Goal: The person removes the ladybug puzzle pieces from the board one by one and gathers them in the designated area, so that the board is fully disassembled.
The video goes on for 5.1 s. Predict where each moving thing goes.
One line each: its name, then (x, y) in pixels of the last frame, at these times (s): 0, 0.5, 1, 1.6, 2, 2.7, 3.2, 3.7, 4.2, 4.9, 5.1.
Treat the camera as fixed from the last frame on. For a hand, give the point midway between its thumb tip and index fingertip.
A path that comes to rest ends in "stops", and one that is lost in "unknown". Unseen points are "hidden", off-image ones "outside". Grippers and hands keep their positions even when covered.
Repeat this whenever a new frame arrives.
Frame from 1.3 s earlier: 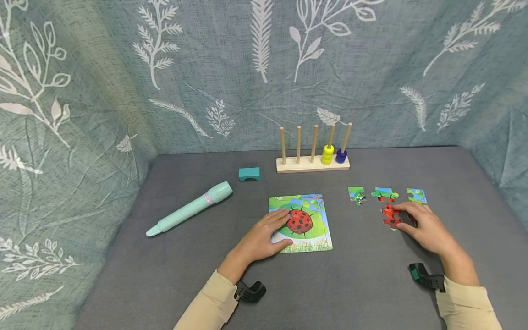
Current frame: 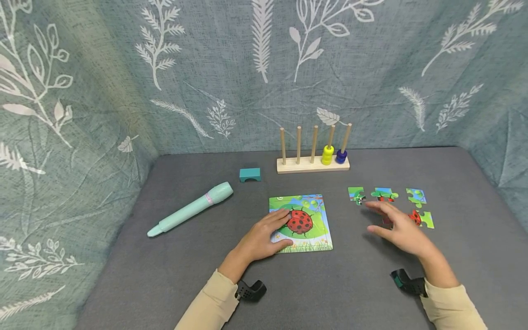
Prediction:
green puzzle piece with ladybug head: hidden (283, 221) (283, 221) (284, 217) (285, 217) (284, 218) (284, 218) (289, 215) (315, 202) (352, 203) (360, 204)
left hand: (281, 227) (276, 225) (267, 222) stops
right hand: (352, 214) (316, 218) (284, 219) (277, 218) (277, 217) (277, 218) (276, 218) (281, 213) (306, 203) (342, 203) (348, 203)

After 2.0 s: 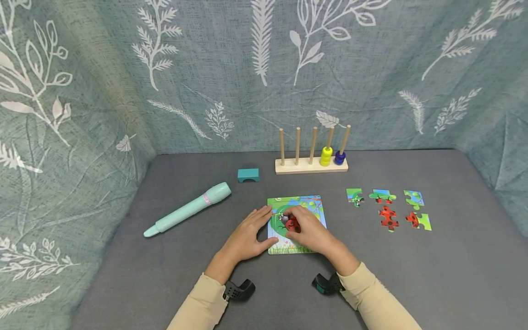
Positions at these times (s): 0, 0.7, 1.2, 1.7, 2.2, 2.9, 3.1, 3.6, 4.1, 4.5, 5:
green puzzle piece with ladybug head: (281, 222) (281, 223) (281, 223) (286, 220) (313, 208) (350, 211) (358, 212) stops
right hand: (273, 222) (273, 223) (273, 222) (278, 218) (303, 208) (340, 209) (346, 209) (348, 214) (347, 211) (329, 217) (307, 230)

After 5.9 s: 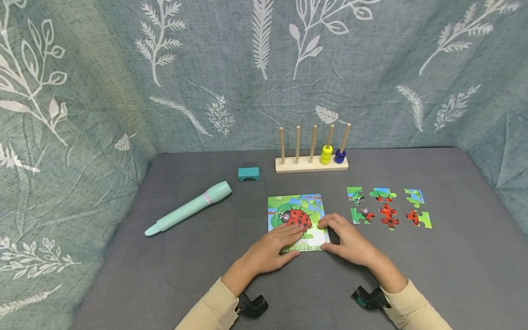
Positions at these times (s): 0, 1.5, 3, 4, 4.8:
lime green and white corner puzzle piece: (319, 238) (328, 228) (427, 234) stops
right hand: (307, 235) (319, 228) (413, 233) (416, 229) (373, 225)

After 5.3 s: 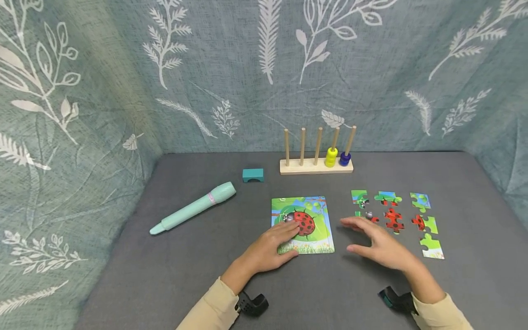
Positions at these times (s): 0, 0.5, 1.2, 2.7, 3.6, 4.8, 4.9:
green and white edge puzzle piece with two side tabs: (304, 246) (304, 246) (301, 245) (315, 235) (372, 240) (401, 250) (401, 250)
left hand: (288, 237) (279, 232) stops
right hand: (330, 232) (298, 230) (294, 238) (306, 231) (360, 237) (389, 246) (388, 246)

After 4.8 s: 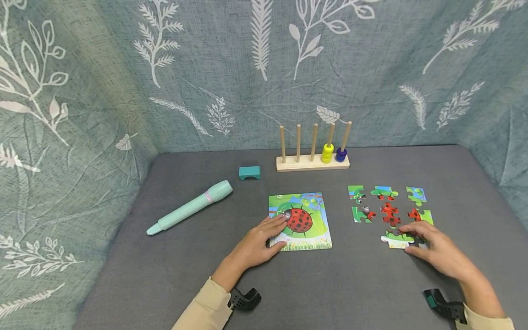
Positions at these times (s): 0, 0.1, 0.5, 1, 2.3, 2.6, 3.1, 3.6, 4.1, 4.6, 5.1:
green and white corner puzzle piece with pink flowers: (280, 238) (280, 238) (280, 238) (280, 238) (280, 238) (280, 238) (280, 238) (279, 240) (279, 239) (280, 239) (288, 231)
right hand: (385, 236) (385, 237) (385, 237) (387, 234) (314, 229) (290, 229) (277, 232) (276, 235) (275, 235) (276, 234) (281, 228)

